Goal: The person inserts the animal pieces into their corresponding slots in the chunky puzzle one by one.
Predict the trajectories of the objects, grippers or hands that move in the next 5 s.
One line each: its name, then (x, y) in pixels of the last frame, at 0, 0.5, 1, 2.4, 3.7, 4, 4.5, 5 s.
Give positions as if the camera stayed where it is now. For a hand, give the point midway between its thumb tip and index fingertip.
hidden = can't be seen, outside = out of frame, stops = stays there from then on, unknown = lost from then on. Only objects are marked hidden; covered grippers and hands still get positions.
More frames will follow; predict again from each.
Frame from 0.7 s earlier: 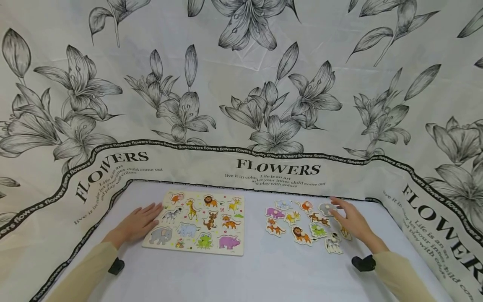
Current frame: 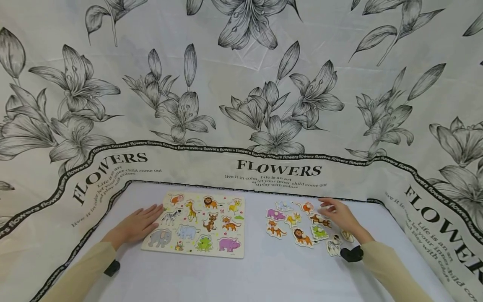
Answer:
orange flamingo puzzle piece: (307, 208) (307, 208) (306, 208) (306, 208) (294, 206) (289, 207) (279, 206) (266, 205)
right hand: (324, 204) (318, 203) (315, 205) (314, 207) (303, 204) (297, 204) (287, 204) (275, 203)

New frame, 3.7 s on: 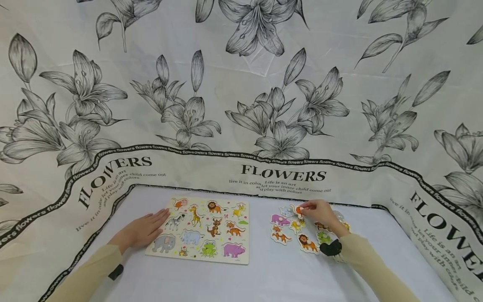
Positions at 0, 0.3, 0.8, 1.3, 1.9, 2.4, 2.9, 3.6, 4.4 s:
orange flamingo puzzle piece: (299, 211) (293, 211) (283, 210) (271, 210) (261, 209) (252, 209) (240, 208) (228, 209) (214, 205)
right hand: (307, 209) (302, 209) (291, 209) (280, 208) (269, 207) (260, 207) (249, 206) (236, 206) (223, 203)

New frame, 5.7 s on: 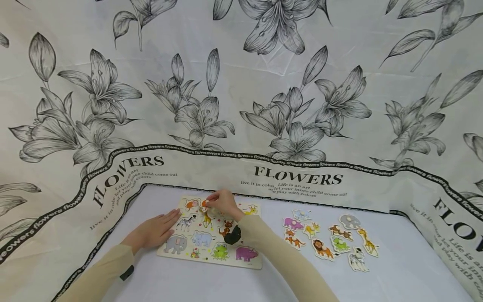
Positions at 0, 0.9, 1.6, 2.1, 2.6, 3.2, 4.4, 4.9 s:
orange flamingo puzzle piece: (205, 205) (195, 203) (191, 204) stops
right hand: (214, 202) (205, 201) (200, 202) (200, 202) (198, 202) (200, 202) (213, 197) (222, 200)

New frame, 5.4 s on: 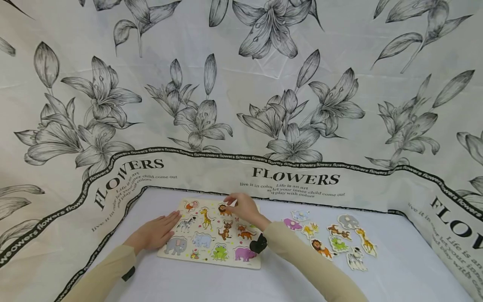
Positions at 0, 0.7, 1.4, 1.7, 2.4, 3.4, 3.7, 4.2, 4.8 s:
right hand: (233, 204) (252, 207) (270, 212) (279, 215) (302, 218) (336, 228) (343, 233) (355, 241) (361, 249)

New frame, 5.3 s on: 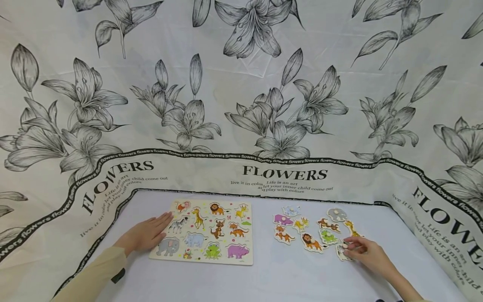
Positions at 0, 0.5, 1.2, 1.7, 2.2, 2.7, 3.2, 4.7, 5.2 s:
zebra puzzle piece: (344, 252) (344, 251) (343, 251) (341, 249) (330, 245) (320, 243) (309, 240) (267, 228) (254, 230)
right hand: (350, 246) (350, 245) (349, 244) (348, 242) (338, 240) (329, 236) (316, 231) (276, 222) (263, 224)

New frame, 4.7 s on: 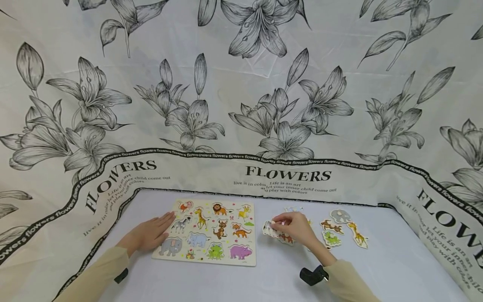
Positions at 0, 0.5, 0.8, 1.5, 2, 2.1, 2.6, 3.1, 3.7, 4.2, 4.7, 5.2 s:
zebra puzzle piece: (271, 230) (257, 231) (250, 233) (233, 231) (220, 230) (218, 230) (209, 228) (200, 228) (192, 225) (185, 225) (181, 226) (179, 227)
right hand: (279, 223) (266, 225) (259, 227) (242, 225) (230, 224) (228, 224) (220, 223) (210, 221) (202, 218) (198, 218) (194, 219) (191, 221)

